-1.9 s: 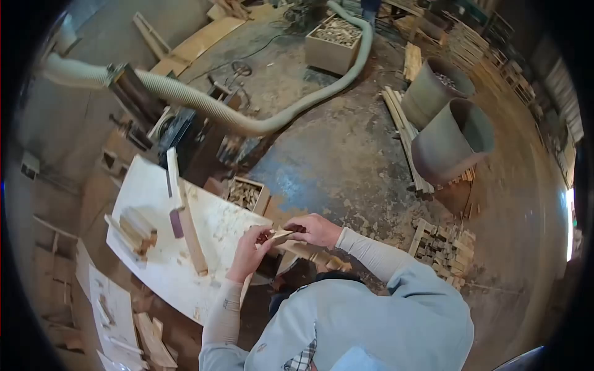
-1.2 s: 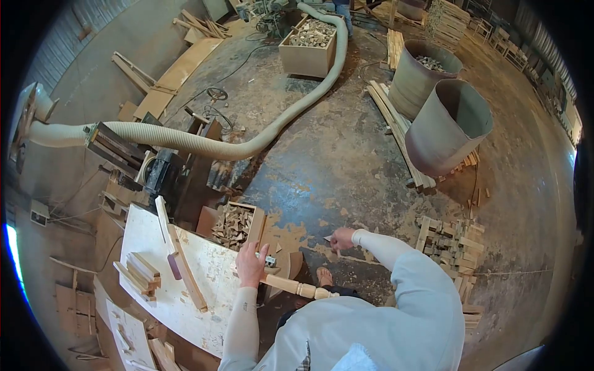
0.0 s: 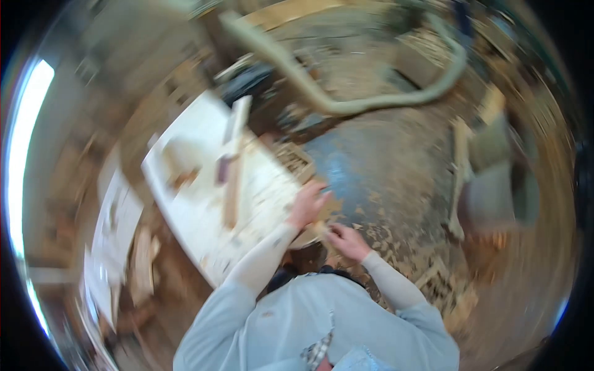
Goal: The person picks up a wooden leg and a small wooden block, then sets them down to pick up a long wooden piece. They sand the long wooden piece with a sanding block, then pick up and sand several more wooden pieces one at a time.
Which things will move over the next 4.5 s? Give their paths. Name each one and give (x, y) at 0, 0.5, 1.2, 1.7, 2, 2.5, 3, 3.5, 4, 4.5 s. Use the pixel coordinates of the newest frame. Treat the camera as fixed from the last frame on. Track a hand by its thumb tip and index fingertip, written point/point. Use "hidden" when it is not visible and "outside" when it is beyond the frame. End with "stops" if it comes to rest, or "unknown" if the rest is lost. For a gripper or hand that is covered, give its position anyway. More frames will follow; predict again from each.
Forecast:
turned wooden leg handle: (322, 231) (323, 213) (329, 217) (326, 218) (321, 218) (317, 220) (318, 217) (318, 208) stops
white plywood sliding table: (221, 190) (229, 191) (226, 194) (231, 195) (229, 194) (229, 192) (229, 188) (232, 183) (231, 181) (230, 187)
short pale wooden slat: hidden (148, 164) (205, 152) (221, 141) (223, 139) (223, 137) (221, 138) stops
left hand: (329, 194)/(325, 187) (162, 179)/(157, 180) (198, 162)/(198, 154) (216, 150)/(217, 146) (217, 149)/(218, 145) (219, 149)/(218, 146) (217, 149)/(218, 149) (217, 148)/(218, 148) (218, 149)/(218, 148) (217, 154)/(211, 146)
right hand: (326, 234)/(328, 226) (301, 234)/(310, 225) (304, 232)/(316, 228) stops

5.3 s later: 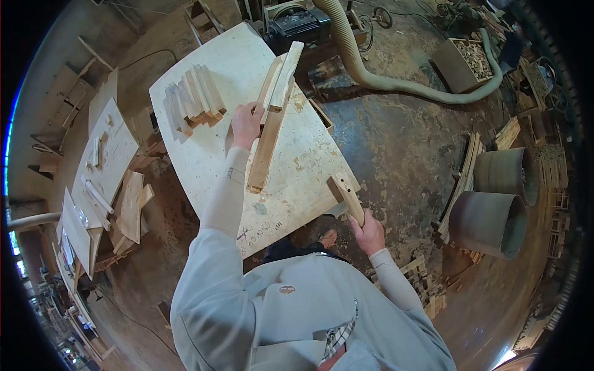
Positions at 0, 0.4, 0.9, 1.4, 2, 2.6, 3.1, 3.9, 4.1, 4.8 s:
short pale wooden slat: (270, 85) (271, 80) (272, 74) (270, 76) (269, 77) (267, 87) (274, 74) stops
left hand: (262, 109)/(256, 104) (266, 100)/(258, 95) (269, 90)/(261, 83) (270, 89)/(261, 82) (268, 91)/(261, 87) (260, 104)/(253, 96) (269, 91)/(261, 86) (271, 81)/(263, 75) stops

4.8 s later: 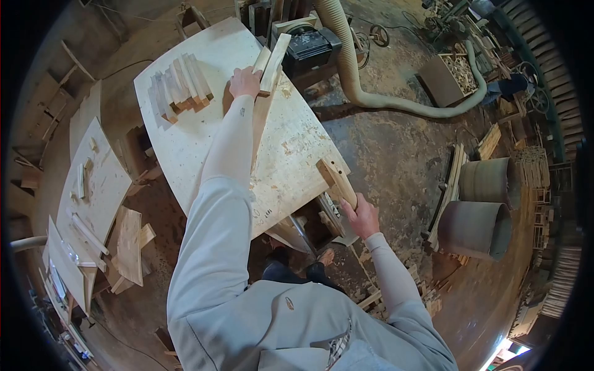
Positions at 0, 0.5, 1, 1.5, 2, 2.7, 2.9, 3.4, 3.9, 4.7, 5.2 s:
left hand: (260, 71)/(252, 68) (249, 69)/(245, 63) (253, 82)/(249, 81) (261, 70)/(256, 70) (261, 65)/(255, 64) (262, 65)/(256, 63) (262, 65)/(255, 63) (257, 71)/(253, 63) (259, 69)/(256, 71) (264, 57)/(259, 60) (263, 57)/(259, 59)

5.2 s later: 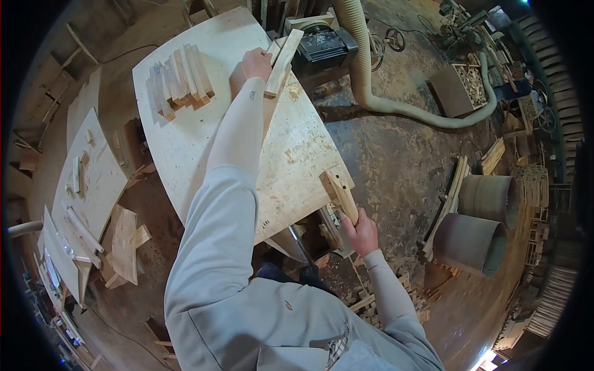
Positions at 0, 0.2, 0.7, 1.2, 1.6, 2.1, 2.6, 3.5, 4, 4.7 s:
turned wooden leg handle: (343, 194) (342, 195) (344, 199) (346, 201) (346, 204) (344, 204) (343, 198) (345, 198) (349, 203) (384, 256)
short pale wooden slat: (273, 52) (272, 53) (270, 52) (271, 60) (278, 52) (279, 50) (279, 46) (274, 48) (302, 85) (408, 242)
left hand: (271, 54)/(266, 57) (270, 54)/(265, 55) (269, 57)/(264, 52) (265, 64)/(260, 67) (272, 54)/(267, 58) (272, 53)/(269, 57) (271, 49)/(268, 52) (273, 50)/(270, 52) (292, 91)/(287, 82) (396, 218)/(396, 204)
right hand: (343, 217)/(353, 216) (344, 216)/(353, 216) (345, 218)/(356, 218) (350, 218)/(361, 218) (350, 218)/(363, 221) (347, 219)/(358, 221) (343, 217)/(353, 218) (343, 218)/(354, 217) (350, 218)/(363, 206) (413, 245)/(408, 238)

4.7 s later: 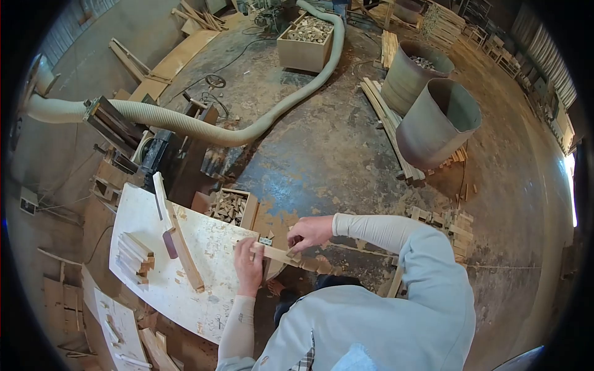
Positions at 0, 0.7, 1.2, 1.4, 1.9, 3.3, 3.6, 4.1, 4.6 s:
turned wooden leg handle: (292, 259) (292, 259) (292, 259) (292, 259) (279, 256) (264, 245) (262, 245) (260, 246) (253, 249)
white plywood sliding table: (178, 258) (178, 258) (178, 258) (178, 258) (178, 258) (174, 270) (172, 266) stops
short tan wooden slat: hidden hidden hidden hidden hidden (122, 255) (151, 221) (156, 215) (156, 212)
left hand: (264, 248)/(257, 240) (272, 226)/(264, 221) (270, 227)/(266, 224) (269, 227)/(266, 224) (263, 230)/(260, 225) (126, 270)/(126, 263) (150, 232)/(151, 226) (154, 225)/(155, 222) (158, 216)/(154, 216)
right hand: (294, 251)/(293, 246) (342, 233)/(344, 233) (325, 88)/(323, 81) (306, 194)/(306, 192) (282, 268)/(281, 251) (268, 264)/(276, 252) (266, 265)/(275, 250) (268, 264)/(274, 250) (259, 264)/(266, 251)

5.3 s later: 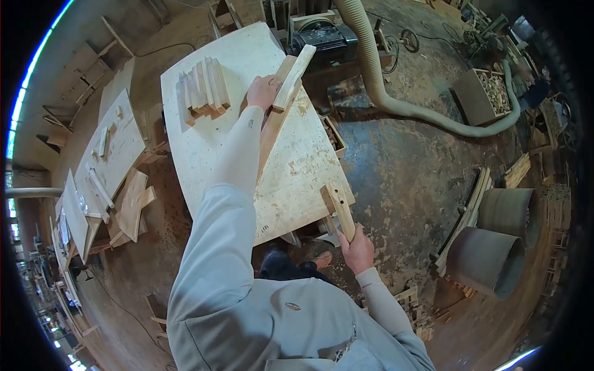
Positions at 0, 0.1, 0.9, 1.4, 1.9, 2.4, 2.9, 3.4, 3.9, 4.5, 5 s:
left hand: (279, 81)/(273, 77) (279, 81)/(274, 76) (280, 82)/(275, 80) (271, 80)/(271, 69) (271, 89)/(268, 87) (277, 80)/(274, 79) (279, 77)/(275, 76) (279, 76)/(275, 76) (279, 77)/(276, 77) (272, 82)/(269, 77) (281, 72)/(279, 74)

